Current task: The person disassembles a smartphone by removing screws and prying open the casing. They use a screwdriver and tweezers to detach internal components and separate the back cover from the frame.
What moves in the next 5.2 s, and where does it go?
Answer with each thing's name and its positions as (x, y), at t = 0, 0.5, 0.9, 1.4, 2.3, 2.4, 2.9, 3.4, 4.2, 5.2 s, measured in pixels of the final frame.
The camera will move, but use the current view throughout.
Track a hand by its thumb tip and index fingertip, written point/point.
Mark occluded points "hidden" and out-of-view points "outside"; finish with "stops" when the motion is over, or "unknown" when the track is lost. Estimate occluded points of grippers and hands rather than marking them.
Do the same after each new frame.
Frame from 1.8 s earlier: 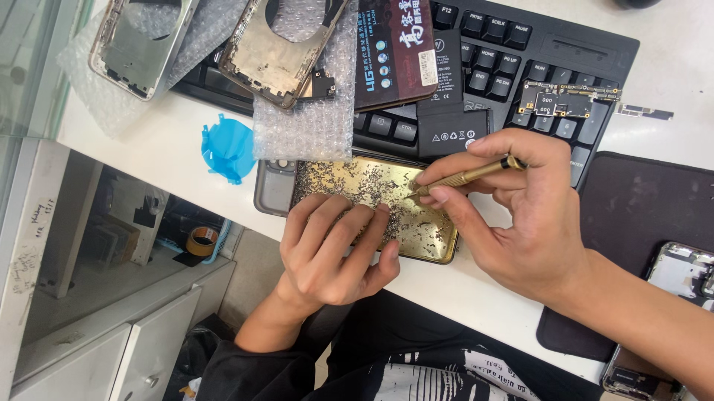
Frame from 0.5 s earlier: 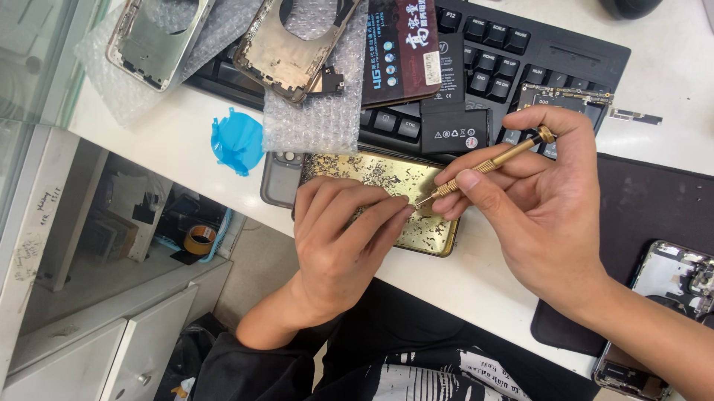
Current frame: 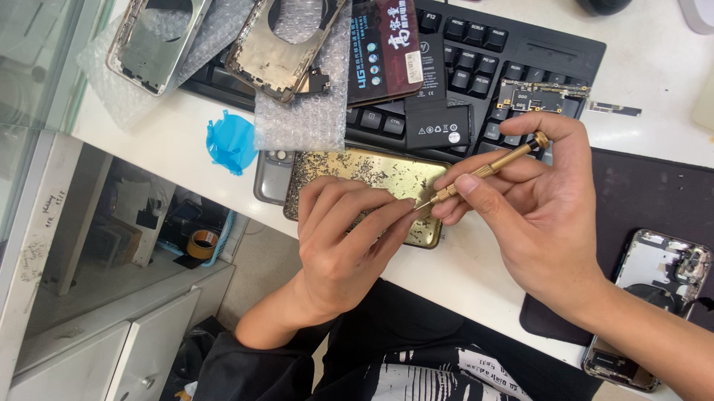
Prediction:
gold precision screwdriver: (483, 173) (506, 164) (497, 157) (486, 144) (480, 140) (478, 139) (471, 145) (469, 144) (625, 293) outside
tiny screw: hidden hidden hidden hidden hidden hidden hidden hidden (514, 295) (670, 374)
left hand: (411, 213)/(405, 202) (379, 198)/(378, 187) (388, 203)/(384, 183) (406, 218)/(400, 175) (404, 217)/(397, 166) (402, 217)/(395, 165) (393, 214)/(389, 187) (392, 212)/(389, 186) (497, 287)/(502, 281) (636, 363)/(655, 361)
right hand: (471, 179)/(502, 130) (489, 174)/(527, 124) (474, 171)/(520, 124) (467, 154)/(507, 106) (462, 148)/(499, 101) (460, 148)/(498, 103) (452, 152)/(489, 113) (453, 152)/(490, 109) (574, 288)/(688, 256) outside

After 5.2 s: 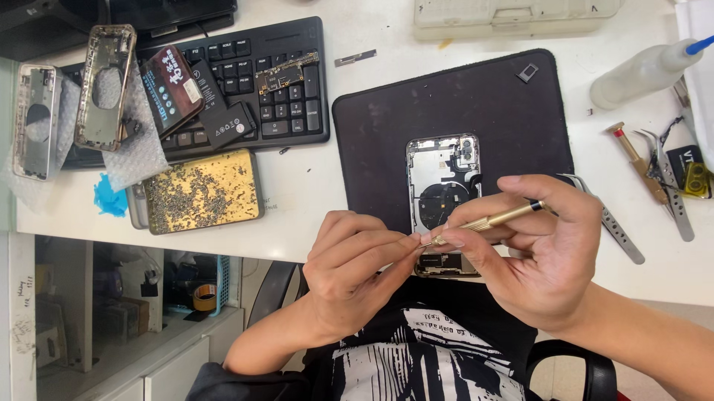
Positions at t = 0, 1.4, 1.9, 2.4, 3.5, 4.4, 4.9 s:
gold precision screwdriver: (488, 223) (449, 125) (448, 126) (457, 111) (423, 146) (416, 144) (410, 140)
left hand: (418, 251)/(414, 241) (410, 209)/(399, 160) (410, 210)/(401, 158) (405, 204)/(401, 154) (405, 208)/(396, 164) (402, 209)/(395, 168) (401, 209)/(389, 176)
right hand: (462, 232)/(513, 183) (428, 137)/(453, 86) (425, 137)/(446, 96) (438, 122)/(464, 70) (410, 163)/(429, 132) (403, 162)/(420, 124) (403, 161)/(387, 126)

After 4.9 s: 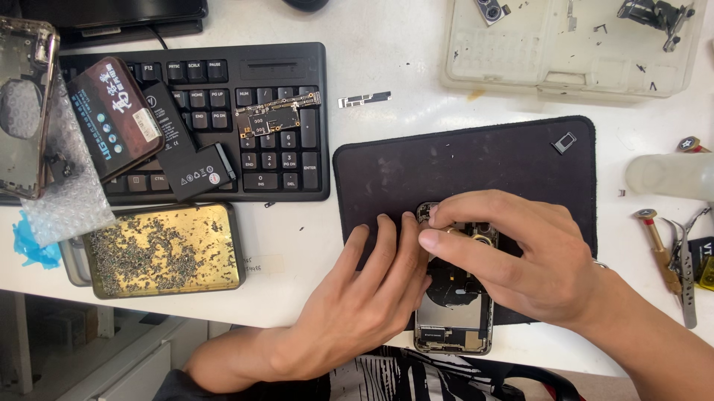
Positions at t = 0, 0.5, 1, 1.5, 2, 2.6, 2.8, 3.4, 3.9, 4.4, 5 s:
gold precision screwdriver: (451, 232) (451, 231) (453, 226) (461, 226) (458, 225) (459, 225) (459, 226) (452, 227) (451, 228) (455, 231) (562, 229)
right hand: (435, 242)/(427, 225) (431, 242)/(407, 234) (439, 236)/(418, 214) (427, 228)/(416, 207) (429, 230)/(415, 210) (427, 232)/(412, 208) (433, 232)/(415, 209) (428, 229)/(406, 210) (430, 228)/(402, 210) (429, 230)/(405, 212) (559, 226)/(625, 183)

